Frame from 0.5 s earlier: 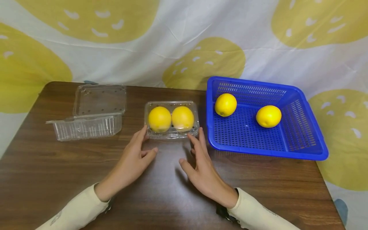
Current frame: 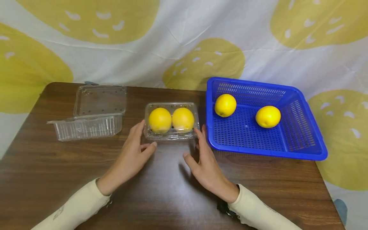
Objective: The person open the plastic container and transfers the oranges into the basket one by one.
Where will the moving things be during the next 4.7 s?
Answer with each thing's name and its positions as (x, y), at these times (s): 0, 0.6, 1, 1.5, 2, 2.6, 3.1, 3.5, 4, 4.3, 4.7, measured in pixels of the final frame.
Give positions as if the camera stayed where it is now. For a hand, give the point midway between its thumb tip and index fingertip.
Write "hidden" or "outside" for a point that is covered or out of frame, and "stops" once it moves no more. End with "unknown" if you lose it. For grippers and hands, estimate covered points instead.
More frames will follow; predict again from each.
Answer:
clear plastic clamshell container: (172, 121) (172, 122) (172, 123) (172, 129) (172, 133) (173, 137) (173, 140) stops
yellow orange: (160, 120) (161, 120) (160, 122) (161, 127) (161, 132) (161, 136) (161, 139) stops
yellow orange: (183, 120) (183, 120) (182, 122) (183, 127) (184, 132) (184, 136) stops
left hand: (155, 130) (170, 126) (168, 130) (168, 136) (169, 141) (168, 145) (168, 148) (172, 148) (182, 147) (187, 148) (190, 148)
right hand: (192, 138) (194, 129) (195, 131) (196, 137) (197, 142) (198, 144) (197, 148) (198, 148) (199, 150) stops

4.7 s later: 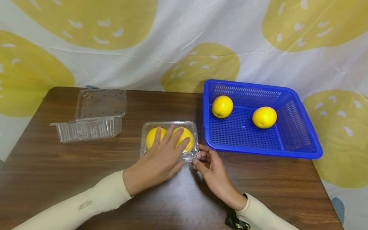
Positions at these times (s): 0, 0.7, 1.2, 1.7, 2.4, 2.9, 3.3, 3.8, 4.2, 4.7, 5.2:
left hand: (188, 148) (192, 149) (197, 150) (194, 153) (194, 153) (195, 152) (195, 152) (191, 148) (187, 148) (183, 149) (174, 149)

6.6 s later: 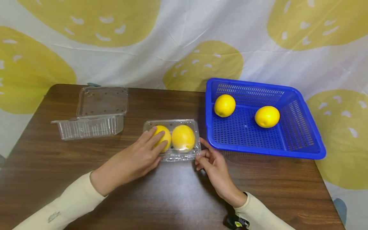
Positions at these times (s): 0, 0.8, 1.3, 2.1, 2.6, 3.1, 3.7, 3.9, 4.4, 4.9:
left hand: (166, 147) (162, 147) (163, 145) (161, 147) (161, 148) (160, 139) (150, 127) (147, 125) (148, 126) (150, 130)

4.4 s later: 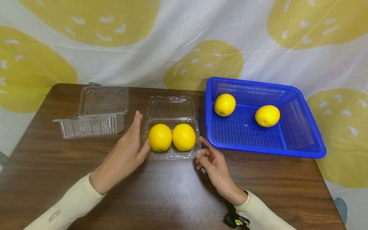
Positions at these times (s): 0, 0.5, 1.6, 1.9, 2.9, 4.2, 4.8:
left hand: (149, 125) (150, 129) (157, 138) stops

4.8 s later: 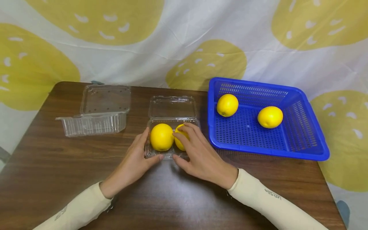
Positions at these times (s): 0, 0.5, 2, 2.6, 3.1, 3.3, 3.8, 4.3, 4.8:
yellow orange: (162, 137) (162, 137) (162, 136) (163, 133) (171, 135) (178, 135) (196, 132) (207, 129) (215, 128)
right hand: (176, 144) (174, 135) (165, 136) (166, 133) (174, 135) (181, 136) (197, 133) (209, 128) (216, 126)

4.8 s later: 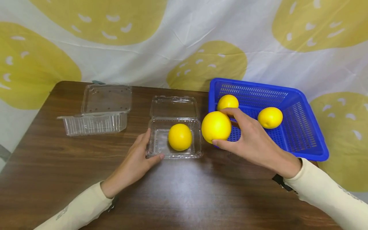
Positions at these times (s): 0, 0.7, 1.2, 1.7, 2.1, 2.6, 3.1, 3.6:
yellow orange: (216, 128) (229, 121) (235, 122) (235, 123) (235, 125) (232, 122) (231, 126) (225, 129)
right hand: (217, 126) (229, 121) (234, 120) (233, 122) (232, 122) (230, 121) (229, 125) (227, 119)

